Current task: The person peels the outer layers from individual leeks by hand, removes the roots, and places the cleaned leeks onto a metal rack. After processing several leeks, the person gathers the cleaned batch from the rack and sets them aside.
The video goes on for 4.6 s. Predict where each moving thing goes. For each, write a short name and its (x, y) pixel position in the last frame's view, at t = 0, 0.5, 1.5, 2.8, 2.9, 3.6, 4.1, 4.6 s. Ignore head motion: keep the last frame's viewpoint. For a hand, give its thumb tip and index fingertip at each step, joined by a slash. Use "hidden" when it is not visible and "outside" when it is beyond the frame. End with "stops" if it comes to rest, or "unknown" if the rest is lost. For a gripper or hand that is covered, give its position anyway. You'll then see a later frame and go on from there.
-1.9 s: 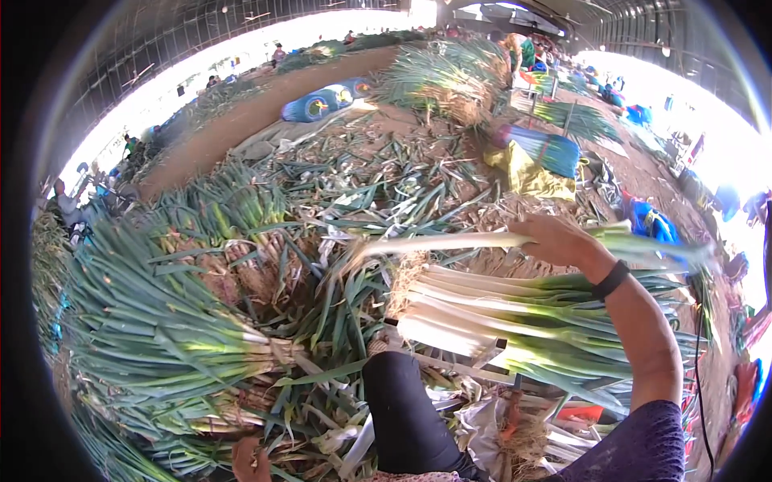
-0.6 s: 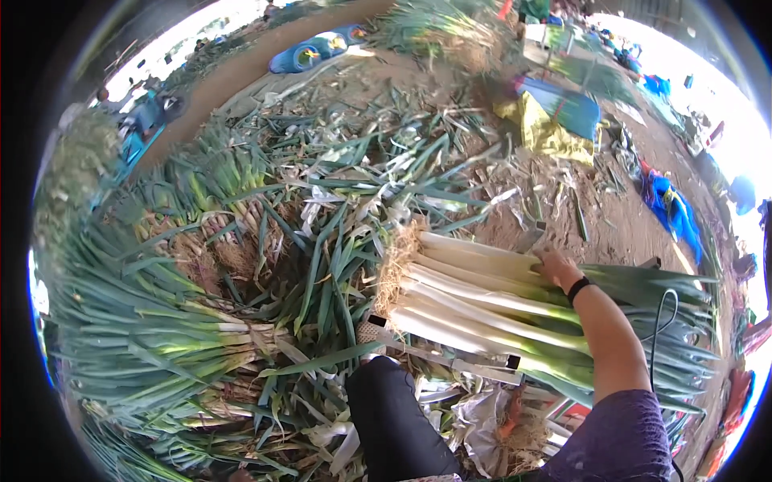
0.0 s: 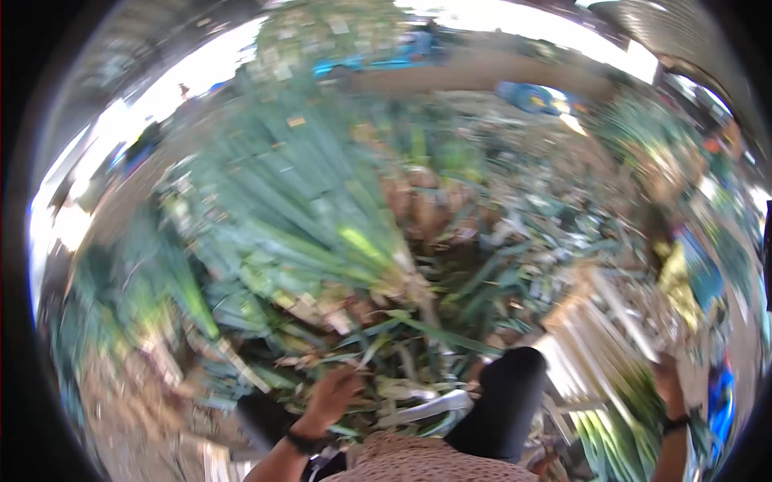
peeled leek with slender white stalk: (645, 346) (291, 344) outside outside outside hidden hidden hidden
thick leek with broad green leaves: hidden (226, 400) (226, 400) (226, 400) (226, 400) (226, 400) (288, 388) (296, 393)
left hand: (354, 384)/(356, 380) (291, 373)/(300, 318) outside unknown
right hand: (650, 367)/(652, 357) (439, 371)/(427, 329) (361, 382)/(353, 365) (369, 400)/(364, 385) (376, 397)/(369, 384) (370, 393)/(370, 384) (363, 408)/(367, 403) (362, 420)/(358, 410)

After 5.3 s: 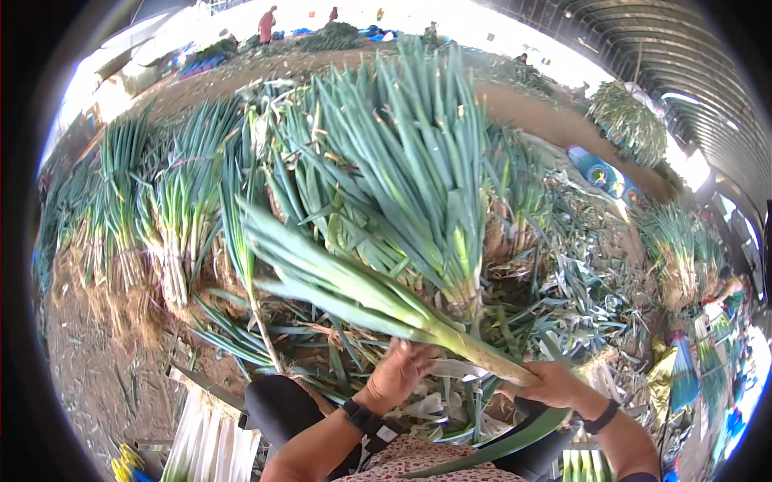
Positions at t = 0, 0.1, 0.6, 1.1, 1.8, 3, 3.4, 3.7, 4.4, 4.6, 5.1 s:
thick leek with broad green leaves: (404, 311) (407, 297) (363, 278) (343, 268) (324, 277) (324, 279) (367, 282) (366, 283) (349, 276) (317, 259) (265, 253)
left hand: (400, 341)/(418, 327) (391, 310)/(412, 297) (385, 302)/(385, 295) (375, 307)/(374, 299) (352, 310)/(338, 288) (351, 291)/(347, 276) (395, 318)/(397, 299) (380, 313)/(391, 302) (380, 301)/(375, 288) (337, 272)/(333, 262) (274, 256)/(299, 252)
right hand: (514, 395)/(513, 374) (492, 395)/(494, 373) (399, 362)/(408, 348) (409, 354)/(417, 329) (442, 370)/(448, 362) (432, 394)/(435, 371) (399, 341)/(402, 334) (405, 339)/(407, 336) (394, 367)/(407, 356) (397, 411)/(403, 400) (420, 386)/(420, 365)

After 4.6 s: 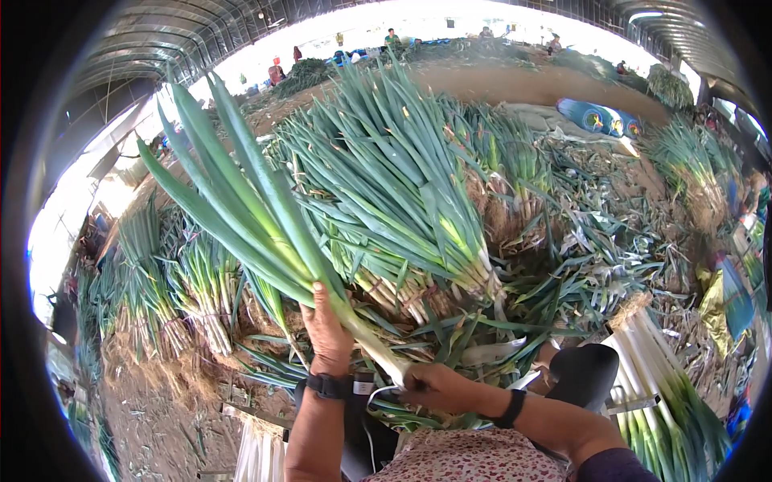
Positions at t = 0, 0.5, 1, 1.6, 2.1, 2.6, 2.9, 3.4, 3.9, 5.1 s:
thick leek with broad green leaves: (316, 280) (278, 287) (317, 298) (336, 298) (332, 284) (244, 288) (190, 316) (247, 305) (270, 310) (341, 297)
left hand: (316, 284)/(320, 278) (268, 284)/(291, 276) (307, 299)/(341, 294) (334, 304)/(349, 290) (349, 297)/(355, 302) (247, 275)/(254, 279) (217, 303)/(208, 288) (234, 282)/(240, 290) (253, 297)/(270, 280) (340, 304)/(376, 288)
right hand: (407, 399)/(415, 389) (436, 374)/(436, 354) (355, 349)/(362, 341) (381, 357)/(374, 351) (392, 378)/(391, 357) (478, 423)/(473, 418) (495, 398)/(502, 377) (439, 366)/(440, 327) (399, 376)/(396, 361) (372, 335)/(370, 306)

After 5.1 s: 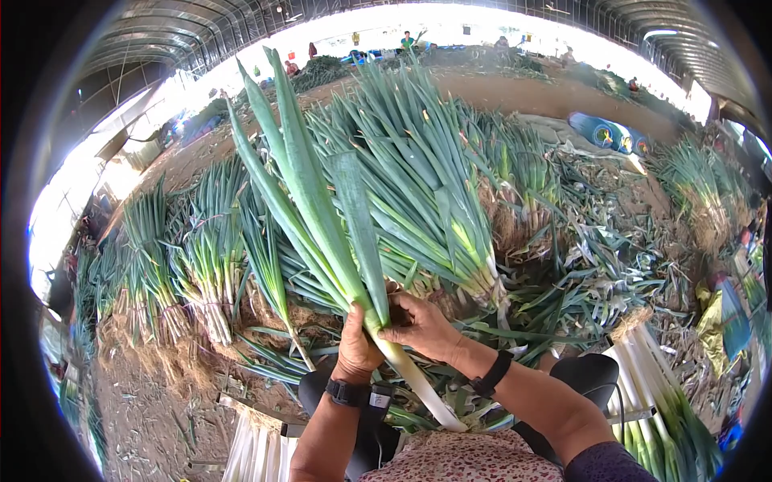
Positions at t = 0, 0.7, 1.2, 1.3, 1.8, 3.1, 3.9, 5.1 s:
thick leek with broad green leaves: (352, 295) (321, 305) (362, 293) (363, 292) (352, 293) (268, 305) (220, 313) (216, 308)
left hand: (352, 302)/(387, 289) (329, 303)/(339, 304) (344, 300)/(372, 289) (354, 299)/(375, 289) (365, 299)/(371, 295) (280, 298)/(276, 301) (228, 308)/(229, 308) (226, 327)/(232, 292)
right hand: (381, 334)/(380, 306) (489, 248)/(495, 242) (396, 347)/(402, 325) (399, 347)/(406, 330) (390, 348)/(394, 336) (477, 428)/(479, 429) (347, 405)/(353, 397) (375, 402)/(374, 396)

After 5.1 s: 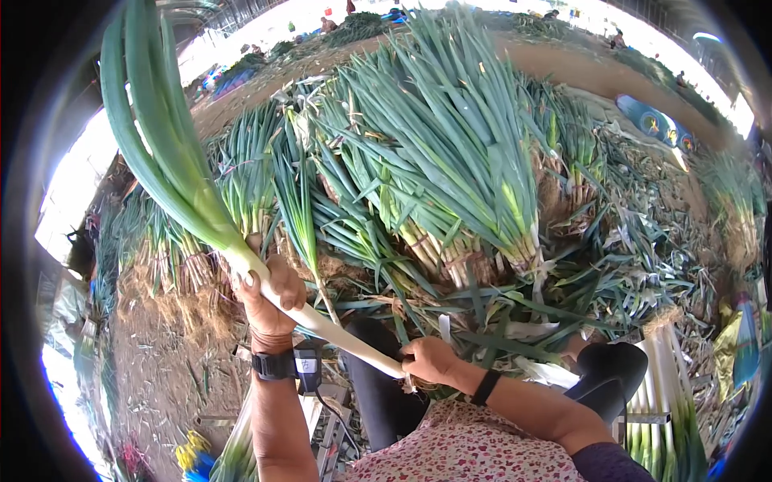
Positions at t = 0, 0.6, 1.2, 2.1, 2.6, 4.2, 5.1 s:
thick leek with broad green leaves: (239, 253) (278, 231) (667, 334) (672, 405) hidden hidden hidden
thin leek with green leaves: (309, 255) (309, 255) (309, 255) (309, 255) (309, 255) (394, 258) (387, 250)
left hand: (248, 274)/(258, 234) (297, 272)/(314, 235) (597, 353)/(607, 329) (434, 369)/(425, 370) (413, 360)/(406, 361) (369, 273)/(382, 275) (376, 252)/(386, 243)
right hand: (401, 365)/(401, 357) (410, 363)/(407, 359) (635, 348)/(637, 329) (665, 416)/(675, 407) (689, 405)/(698, 395) (456, 318)/(457, 315) (388, 278)/(389, 264)

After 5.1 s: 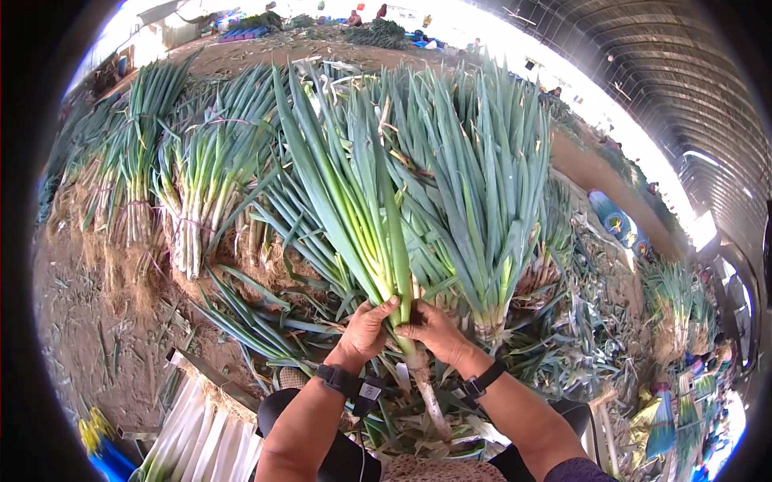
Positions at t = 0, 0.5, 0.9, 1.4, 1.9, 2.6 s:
thin leek with green leaves: (392, 295) (369, 291) (412, 292) (392, 294) (320, 265) (293, 265)
left hand: (394, 300)/(401, 291) (389, 296)/(383, 286) (419, 321)/(406, 280) (393, 298)/(389, 290) (324, 256)/(320, 247) (302, 254)/(279, 236)
right hand: (397, 330)/(397, 313) (451, 378)/(456, 372) (411, 340)/(421, 316) (422, 367)/(419, 359) (464, 403)/(476, 389) (470, 446)/(476, 444)

